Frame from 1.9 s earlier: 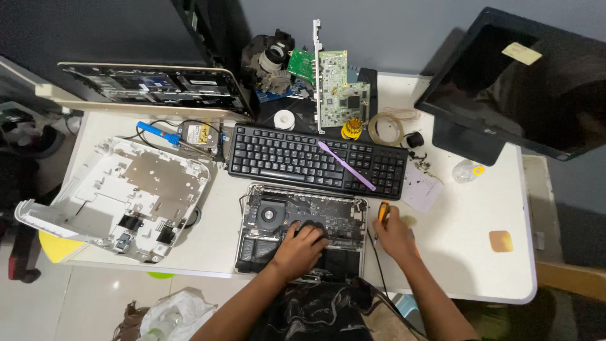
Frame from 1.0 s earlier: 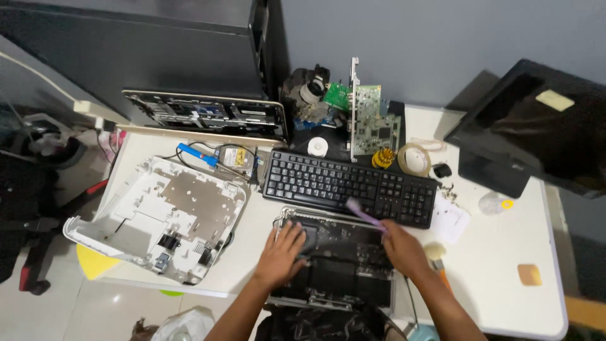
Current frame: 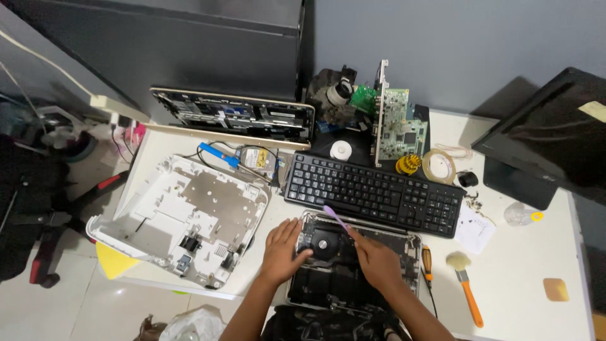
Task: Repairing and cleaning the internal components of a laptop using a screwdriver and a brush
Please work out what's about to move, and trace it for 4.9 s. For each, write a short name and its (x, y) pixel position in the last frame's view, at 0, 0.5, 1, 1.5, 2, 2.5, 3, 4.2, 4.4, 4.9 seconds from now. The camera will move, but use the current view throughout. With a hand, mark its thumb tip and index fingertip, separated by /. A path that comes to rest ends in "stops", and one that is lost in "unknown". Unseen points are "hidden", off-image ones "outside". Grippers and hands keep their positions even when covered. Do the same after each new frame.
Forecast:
purple toothbrush: (346, 227) (333, 240) (339, 240) (378, 247) (334, 233) (362, 241) (428, 258) (462, 246) (449, 238) (449, 238)
left hand: (311, 250)/(301, 221) (304, 223)/(301, 224) (296, 225)/(301, 220) (309, 228)/(302, 220) (300, 226)/(296, 230) (302, 227)/(296, 234) (303, 227)/(295, 231) (355, 227)/(359, 228) (357, 232)/(360, 230) (362, 240)/(363, 240)
right hand: (358, 247)/(350, 227) (344, 255)/(334, 238) (350, 258)/(342, 238) (381, 267)/(378, 245) (343, 250)/(335, 232) (371, 262)/(361, 241) (432, 281)/(427, 260) (452, 260)/(453, 252) (446, 266)/(447, 250) (421, 266)/(430, 251)

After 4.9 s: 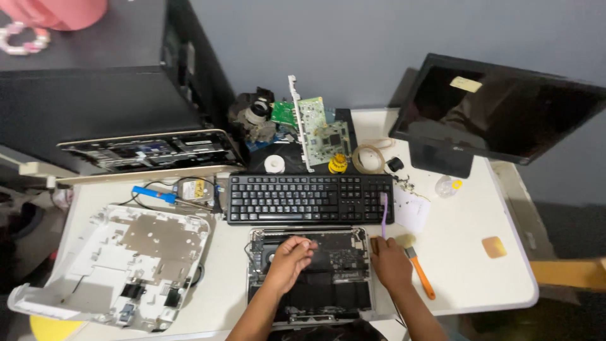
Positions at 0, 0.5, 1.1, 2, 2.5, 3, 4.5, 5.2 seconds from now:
orange and black screwdriver: (374, 246) (359, 241) (350, 247) (360, 243) (372, 245) (384, 231) (373, 228) (368, 228)
left hand: (307, 244)/(309, 244) (301, 239)/(304, 241) (310, 234)/(313, 235) (323, 232)/(327, 235) (345, 243)/(344, 237) (342, 274)/(340, 245) (327, 268)/(306, 229) (327, 271)/(314, 229)
right hand: (372, 256)/(377, 240) (363, 246)/(366, 237) (353, 253)/(358, 244) (363, 249)/(369, 243) (375, 252)/(381, 246) (386, 236)/(389, 229) (373, 233)/(378, 226) (369, 234)/(373, 227)

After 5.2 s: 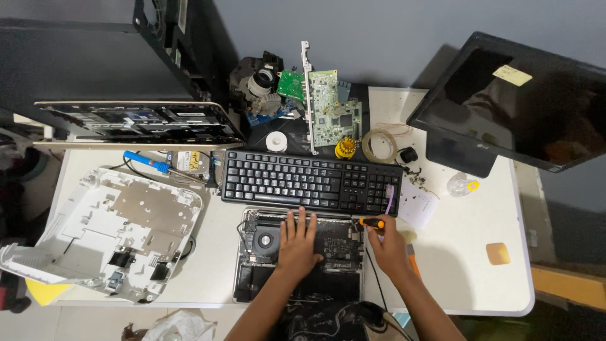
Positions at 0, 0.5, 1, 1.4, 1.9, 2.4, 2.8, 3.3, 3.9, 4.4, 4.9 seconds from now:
orange and black screwdriver: (370, 223) (370, 222) (371, 220) (370, 220) (364, 221) (360, 222) (361, 222) (359, 221) (361, 225) (362, 219) (362, 236)
left hand: (322, 259)/(313, 215) (352, 259)/(356, 227) (350, 256)/(357, 230) stops
right hand: (370, 229)/(375, 222) (368, 229)/(373, 218) (370, 228)/(375, 216) (368, 228)/(374, 217) (371, 224)/(366, 205) (361, 228)/(355, 212) (361, 225)/(363, 213) (358, 226)/(365, 221) (362, 234)/(366, 224) (365, 225)/(365, 216) (359, 248)/(367, 239)

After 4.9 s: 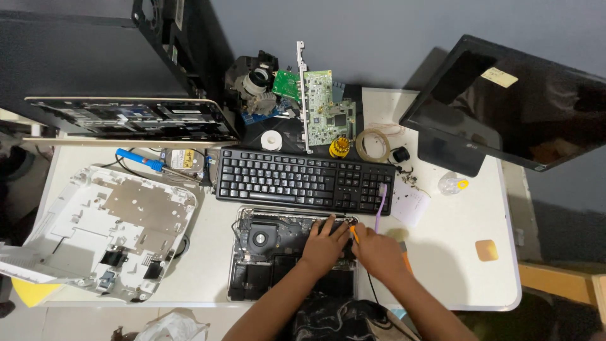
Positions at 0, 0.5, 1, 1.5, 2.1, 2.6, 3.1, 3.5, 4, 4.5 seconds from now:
orange and black screwdriver: (354, 233) (350, 235) (350, 234) (350, 235) (350, 231) (350, 231) (375, 228) (366, 233) (360, 234) (352, 234)
left hand: (342, 256)/(348, 231) (343, 250)/(350, 231) (343, 252)/(351, 231) (344, 254)/(352, 231) (347, 247)/(352, 229) (347, 246)/(350, 229) (345, 228)/(346, 221) (348, 222)/(349, 222) (341, 219)/(347, 221) (343, 220)/(346, 219)
right hand: (352, 244)/(360, 236) (354, 250)/(354, 234) (356, 252)/(354, 234) (352, 252)/(355, 233) (356, 256)/(351, 232) (355, 254)/(351, 231) (373, 238)/(372, 225) (362, 240)/(364, 233) (358, 238)/(359, 228) (349, 242)/(354, 227)

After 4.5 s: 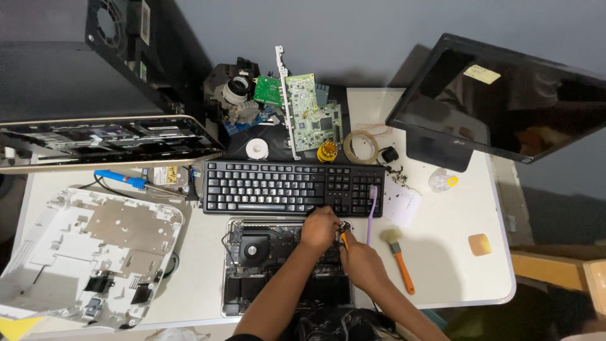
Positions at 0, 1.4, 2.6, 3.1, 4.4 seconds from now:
orange and black screwdriver: (345, 240) (366, 227) (279, 254) (274, 255) (269, 242)
left hand: (335, 225)/(339, 224) (340, 227)/(343, 224) (270, 258)/(273, 254) (267, 265)/(271, 258) (247, 270)/(245, 251)
right hand: (342, 248)/(346, 232) (369, 231)/(371, 219) (283, 262)/(287, 237) (276, 260)/(281, 238) (267, 248)/(275, 236)

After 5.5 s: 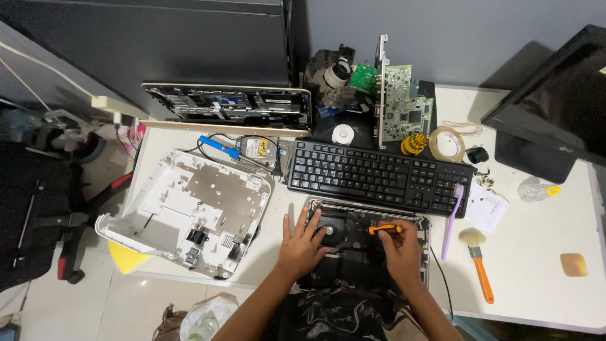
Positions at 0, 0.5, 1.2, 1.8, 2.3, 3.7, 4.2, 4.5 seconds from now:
orange and black screwdriver: (383, 228) (383, 229) (383, 230) (382, 232) (378, 228) (445, 245) (457, 241) (437, 226)
left hand: (330, 249)/(325, 229) (339, 253)/(331, 228) (339, 250)/(335, 233) (343, 251)/(333, 250) (329, 242)/(315, 211) (382, 257)/(374, 232) (395, 262)/(387, 234) (391, 268)/(389, 237)
right hand: (382, 233)/(390, 223) (382, 234)/(391, 224) (381, 235)/(391, 225) (381, 238)/(389, 227) (376, 234)/(384, 221) (444, 249)/(457, 240) (457, 245)/(468, 236) (437, 231)/(444, 220)

